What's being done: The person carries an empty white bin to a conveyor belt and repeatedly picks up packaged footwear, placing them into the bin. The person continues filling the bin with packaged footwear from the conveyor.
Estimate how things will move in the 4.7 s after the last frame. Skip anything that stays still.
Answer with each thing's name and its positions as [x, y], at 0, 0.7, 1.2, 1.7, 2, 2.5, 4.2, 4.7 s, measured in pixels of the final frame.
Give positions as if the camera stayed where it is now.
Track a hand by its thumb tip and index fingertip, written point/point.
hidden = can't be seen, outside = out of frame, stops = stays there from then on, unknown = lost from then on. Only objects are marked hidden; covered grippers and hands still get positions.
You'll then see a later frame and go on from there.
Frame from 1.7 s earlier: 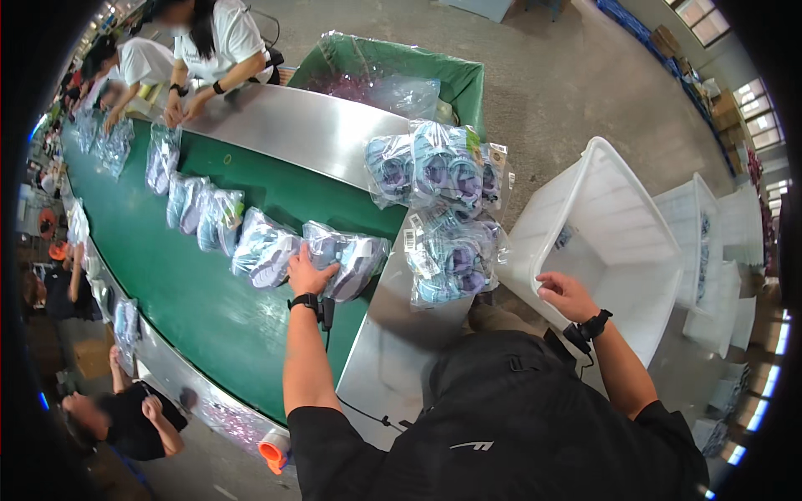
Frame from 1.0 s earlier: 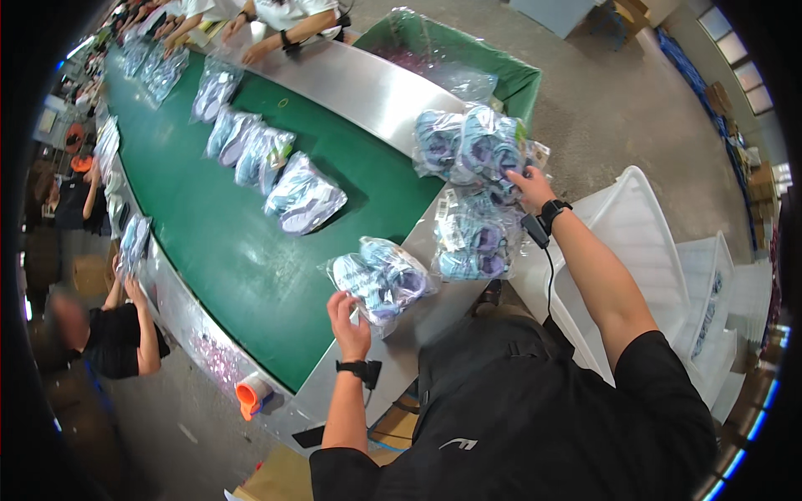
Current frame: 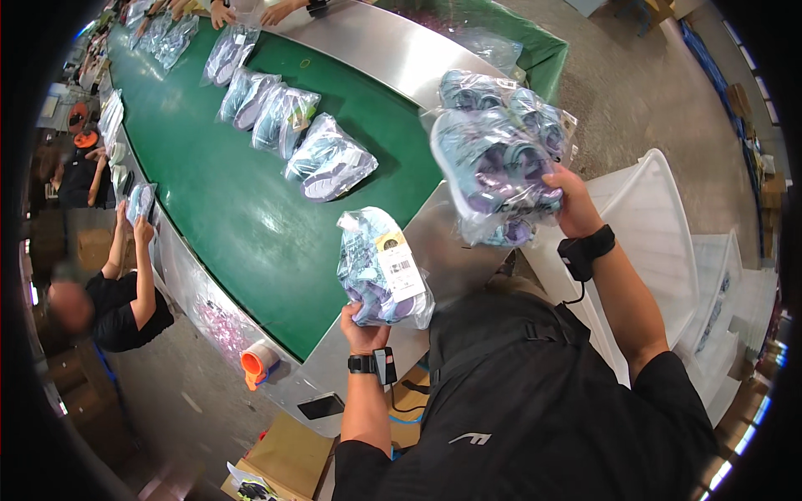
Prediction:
bagged pair of blue-purple shoes: [382, 269] [436, 227] [500, 265] [597, 265] [608, 268] stops
bagged pair of blue-purple shoes: [494, 169] [561, 226] [573, 311] [624, 298] [615, 286] stops
bagged pair of blue-purple shoes: [331, 159] [331, 159] [331, 159] [331, 159] [331, 159] [331, 159] [377, 267] [394, 263]
bagged pair of blue-purple shoes: [140, 203] [140, 203] [140, 203] [140, 203] [140, 203] [140, 203] [358, 328] [380, 323]
left hand: [355, 303]/[369, 280] [474, 235]/[483, 232] [610, 275]/[603, 272] [645, 296]/[637, 277] [586, 290]/[577, 277] [439, 258]/[428, 249] [371, 362]/[379, 360] [376, 338]/[339, 319]
right hand: [546, 175]/[529, 159] [639, 253]/[627, 242] [632, 332]/[625, 330] [663, 338]/[661, 343] [631, 334]/[627, 334] [608, 278]/[604, 274] [441, 273]/[425, 264] [417, 278]/[413, 240]

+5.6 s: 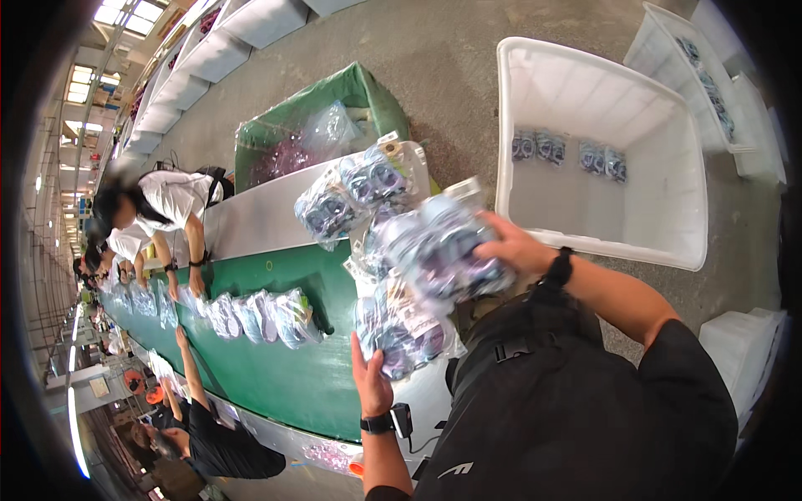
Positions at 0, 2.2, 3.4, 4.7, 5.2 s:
bagged pair of blue-purple shoes: [445, 248] [608, 135] [608, 135] hidden hidden
bagged pair of blue-purple shoes: [401, 332] [588, 190] [661, 185] hidden hidden
bagged pair of blue-purple shoes: [294, 318] [294, 318] [294, 318] [294, 318] [348, 305]
left hand: [379, 354]/[360, 332] [545, 210]/[521, 196] [503, 248]/[493, 245] [337, 327]/[328, 331] [359, 315]/[342, 317]
right hand: [479, 252]/[469, 220] [623, 186]/[619, 181] [636, 209]/[641, 193] [508, 217]/[500, 198] [506, 243]/[498, 222]

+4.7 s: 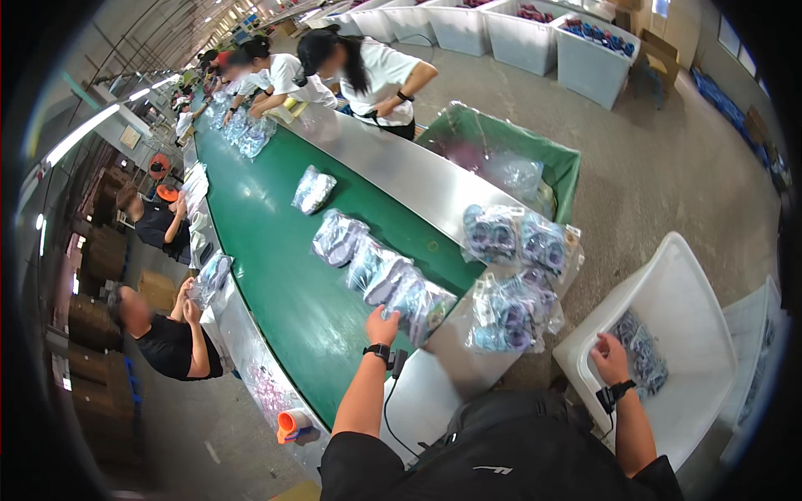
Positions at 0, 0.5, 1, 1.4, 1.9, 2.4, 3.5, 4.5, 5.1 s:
bagged pair of blue-purple shoes: [426, 311] [430, 307] [401, 358] [400, 391] [405, 391] [411, 394] [399, 405] [514, 358] [596, 380]
bagged pair of blue-purple shoes: [382, 274] [382, 274] [382, 274] [382, 274] [382, 274] [386, 293] [414, 353] [574, 355] [626, 406]
left hand: [397, 312]/[382, 307] [419, 321]/[399, 308] [392, 378]/[370, 367] [392, 413]/[376, 410] [405, 414]/[375, 406] [405, 411]/[388, 409] [393, 422]/[373, 416] [501, 364]/[499, 329] [619, 379]/[613, 358]
right hand: [594, 353]/[600, 336] [580, 369]/[587, 351] [533, 344]/[534, 324] [479, 332]/[473, 314] [433, 281]/[442, 263] [414, 299]/[429, 280] [437, 361]/[438, 331] [602, 374]/[603, 359] [650, 418]/[640, 418]

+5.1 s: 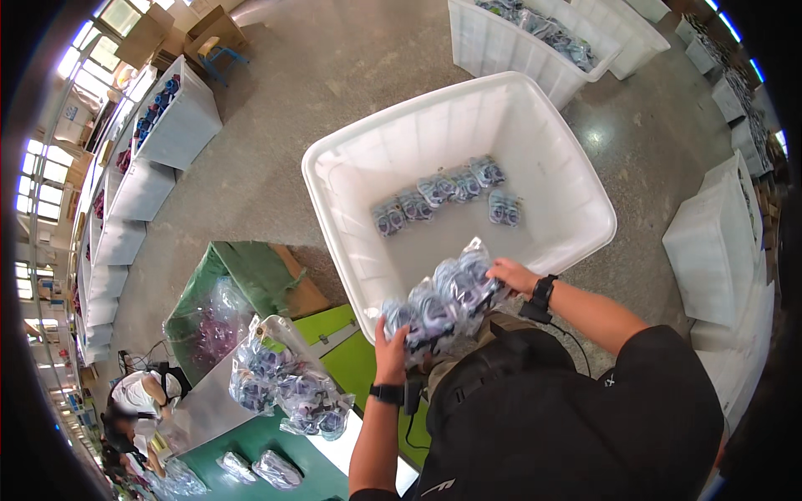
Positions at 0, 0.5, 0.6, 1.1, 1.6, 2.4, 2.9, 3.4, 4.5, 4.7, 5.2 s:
bagged pair of blue-purple shoes: [415, 326] [447, 226] stops
bagged pair of blue-purple shoes: [467, 284] [477, 215] stops
bagged pair of blue-purple shoes: outside outside outside outside [350, 497] outside [377, 492] [375, 495] [410, 487] [403, 491] [387, 495]
bagged pair of blue-purple shoes: [277, 470] [277, 470] [277, 470] [277, 470] [277, 470] [277, 470] [277, 470] [300, 447] [352, 476] [368, 464] [367, 450]
left hand: [406, 328]/[389, 315] [397, 340]/[392, 334] [389, 365]/[386, 361] [380, 454]/[379, 452] [357, 496]/[369, 498] outside/[356, 496] [422, 459]/[422, 450] [409, 486]/[412, 492] [442, 481]/[441, 478] [433, 483]/[433, 482] [409, 493]/[407, 488]
right hand: [487, 274]/[488, 274] [517, 241]/[525, 228] [505, 252]/[510, 241] [416, 299]/[411, 287] [354, 369]/[341, 357] [344, 384]/[330, 373] [317, 434]/[305, 426] [289, 438]/[285, 425] [355, 467]/[348, 479] [360, 455]/[343, 457] [358, 453]/[344, 434]

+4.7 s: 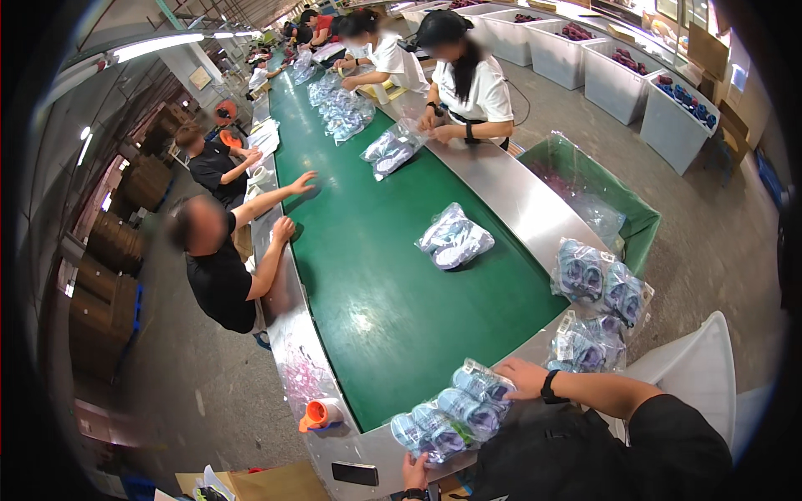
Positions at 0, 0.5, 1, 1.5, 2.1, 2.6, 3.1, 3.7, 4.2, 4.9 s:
bagged pair of blue-purple shoes: [430, 432] [431, 420] [458, 397] [539, 389] [584, 404] [595, 402] [626, 389] stops
bagged pair of blue-purple shoes: [476, 396] [476, 386] [519, 371] [594, 403] [614, 445] [620, 462] [632, 406] stops
bagged pair of blue-purple shoes: [454, 238] [454, 238] [454, 238] [454, 238] [454, 238] [454, 238] [454, 238] [454, 238] [454, 238] [495, 322]
left hand: [424, 454]/[416, 449] [427, 439]/[427, 432] [451, 416]/[464, 409] [578, 394]/[579, 401] [644, 424]/[635, 426] [653, 422]/[643, 410] [625, 409]/[620, 401] [524, 400]/[518, 396] [487, 317]/[476, 308] [507, 346]/[495, 333]
right hand: [506, 396]/[495, 372] [497, 388]/[506, 365] [559, 379]/[560, 357] [654, 420]/[647, 410] [665, 467]/[660, 462] [664, 474]/[672, 473] [658, 465]/[662, 465] [647, 448]/[653, 443] [639, 440]/[647, 432] [636, 438]/[643, 430]

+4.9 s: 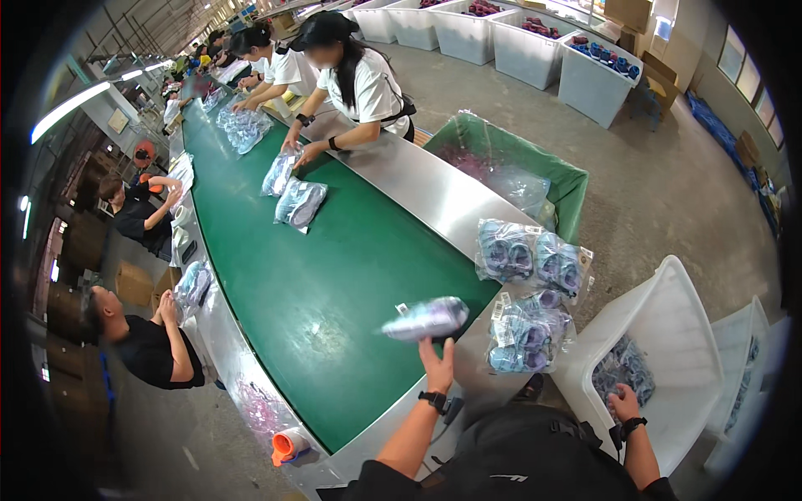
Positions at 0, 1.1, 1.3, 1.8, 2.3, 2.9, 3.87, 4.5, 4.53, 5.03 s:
bagged pair of blue-purple shoes: [425, 319] [481, 371] [500, 375] [540, 372] [601, 391] [650, 407] [644, 433] hidden hidden hidden
left hand: [442, 341]/[428, 330] [420, 364]/[449, 352] [434, 377]/[462, 364] [486, 369]/[511, 373] [569, 374]/[582, 385] [598, 407]/[592, 398] [490, 427]/[481, 420] [442, 421]/[439, 420] [439, 419]/[436, 418] [423, 405]/[425, 407]
right hand: [611, 398]/[617, 388] [589, 383]/[592, 360] [585, 388]/[587, 364] [598, 397]/[604, 370] [596, 433]/[614, 396] [638, 429]/[657, 406] [618, 434]/[624, 429] [606, 420]/[610, 414] [607, 416]/[610, 411] [584, 395]/[588, 388]

